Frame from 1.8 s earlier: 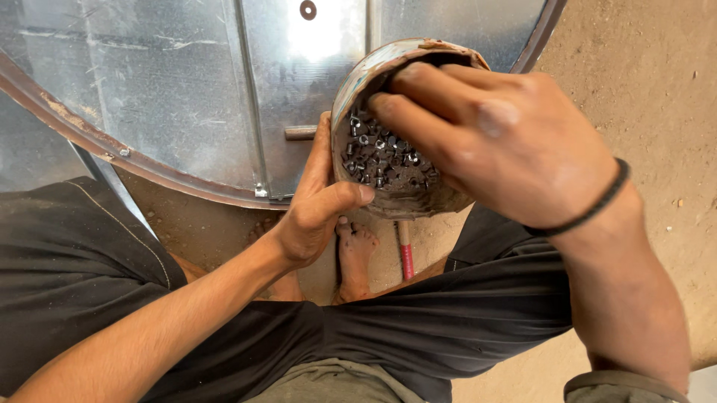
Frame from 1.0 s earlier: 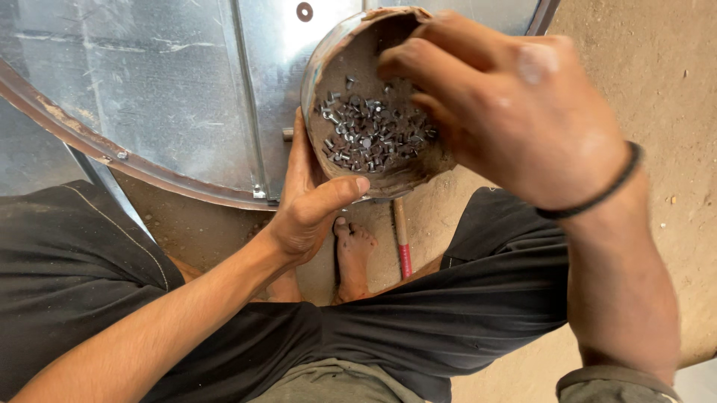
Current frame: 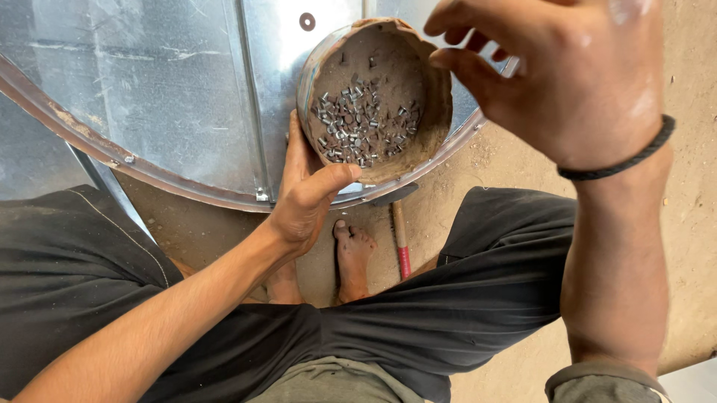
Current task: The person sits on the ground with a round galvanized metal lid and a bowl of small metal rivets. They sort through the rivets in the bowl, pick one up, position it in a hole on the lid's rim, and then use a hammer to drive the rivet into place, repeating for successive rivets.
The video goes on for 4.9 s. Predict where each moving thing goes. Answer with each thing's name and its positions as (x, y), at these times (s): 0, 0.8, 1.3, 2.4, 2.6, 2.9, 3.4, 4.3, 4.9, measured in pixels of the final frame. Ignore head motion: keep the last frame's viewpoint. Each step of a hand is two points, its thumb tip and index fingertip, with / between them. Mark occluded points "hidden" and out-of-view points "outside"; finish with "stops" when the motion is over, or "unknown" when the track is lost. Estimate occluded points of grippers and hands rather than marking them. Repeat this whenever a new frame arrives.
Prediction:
rusty bowl of rivets: (374, 102) (342, 89) (339, 92) (356, 100) (359, 98) (374, 102) (368, 97) (368, 103) (363, 99)
left hand: (353, 174)/(326, 97) (340, 152)/(308, 98) (337, 154)/(302, 108) (334, 167)/(309, 100) (334, 170)/(290, 98) (342, 160)/(338, 106) (325, 133)/(326, 102) (309, 118)/(325, 104) (308, 118)/(323, 104)
right hand: (451, 54)/(456, 37) (420, 129)/(379, 48) (385, 210)/(353, 138) (430, 170)/(389, 70) (435, 159)/(389, 82) (387, 128)/(356, 85) (382, 115)/(370, 93) (366, 129)/(356, 113) (360, 142)/(341, 126)

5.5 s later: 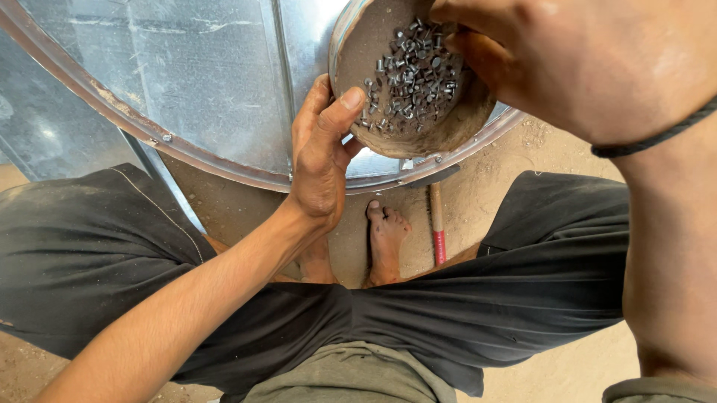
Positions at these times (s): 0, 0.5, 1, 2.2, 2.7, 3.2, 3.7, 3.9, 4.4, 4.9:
rusty bowl of rivets: (412, 71) (415, 67) (417, 70) outside outside outside outside outside stops
left hand: (350, 99)/(364, 80) (356, 102)/(367, 82) (368, 111)/(369, 88) (213, 8)/(230, 6) outside (269, 5)/outside (288, 6)/outside outside outside outside
right hand: (460, 43)/(452, 11) (475, 31)/(482, 21) (463, 73)/(465, 32) unknown

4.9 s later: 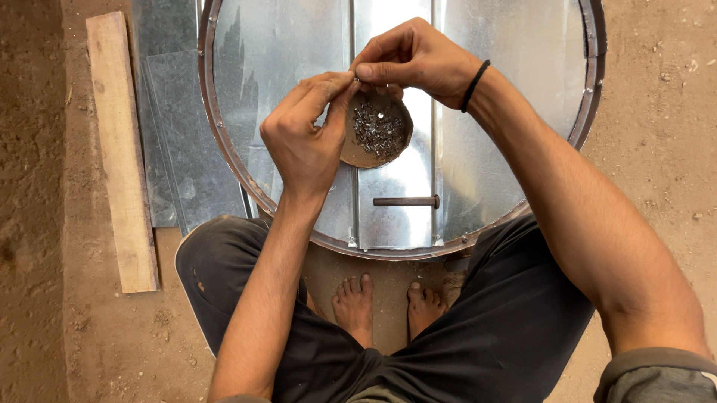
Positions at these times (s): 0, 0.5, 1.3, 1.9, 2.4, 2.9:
dark metal washer: (355, 75) (348, 78) (341, 81) (330, 86) (334, 85) (327, 81)
left hand: (350, 82)/(350, 74) (339, 79)/(336, 68) (328, 90)/(339, 80) (320, 89)/(326, 83) (328, 93)/(321, 66) (332, 95)/(314, 67)
right hand: (361, 75)/(354, 76) (357, 76)/(354, 69) (346, 76)/(350, 69) (343, 87)/(339, 74) (340, 84)/(341, 73) (342, 81)/(337, 71)

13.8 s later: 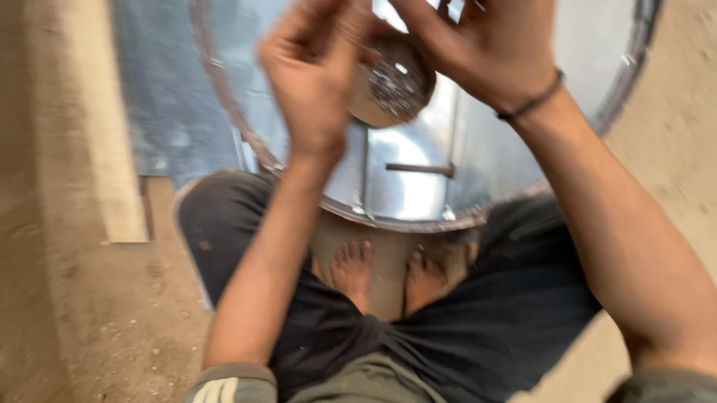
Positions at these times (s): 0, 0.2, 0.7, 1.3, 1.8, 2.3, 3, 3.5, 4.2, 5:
left hand: (362, 11)/outside (378, 4)/outside (375, 1)/outside outside outside outside outside outside outside outside

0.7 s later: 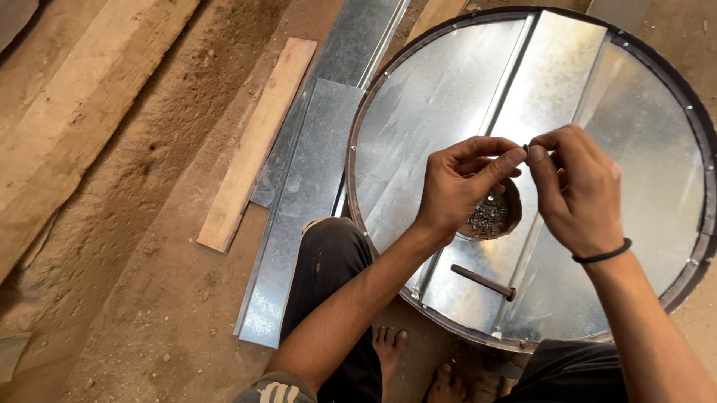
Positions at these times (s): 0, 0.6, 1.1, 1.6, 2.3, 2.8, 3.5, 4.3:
dark metal washer: (525, 149) (530, 142) (543, 143) (631, 149) (694, 170) outside outside outside
left hand: (513, 160)/(516, 152) (521, 156)/(526, 134) (538, 153)/(534, 147) (616, 164)/(631, 140) (687, 191)/(686, 148) (716, 200)/outside outside outside
right hand: (535, 146)/(538, 154) (538, 139)/(547, 135) (551, 143)/(559, 139) (665, 142)/(625, 156) (711, 176)/(671, 171) (709, 195)/(709, 191) outside outside

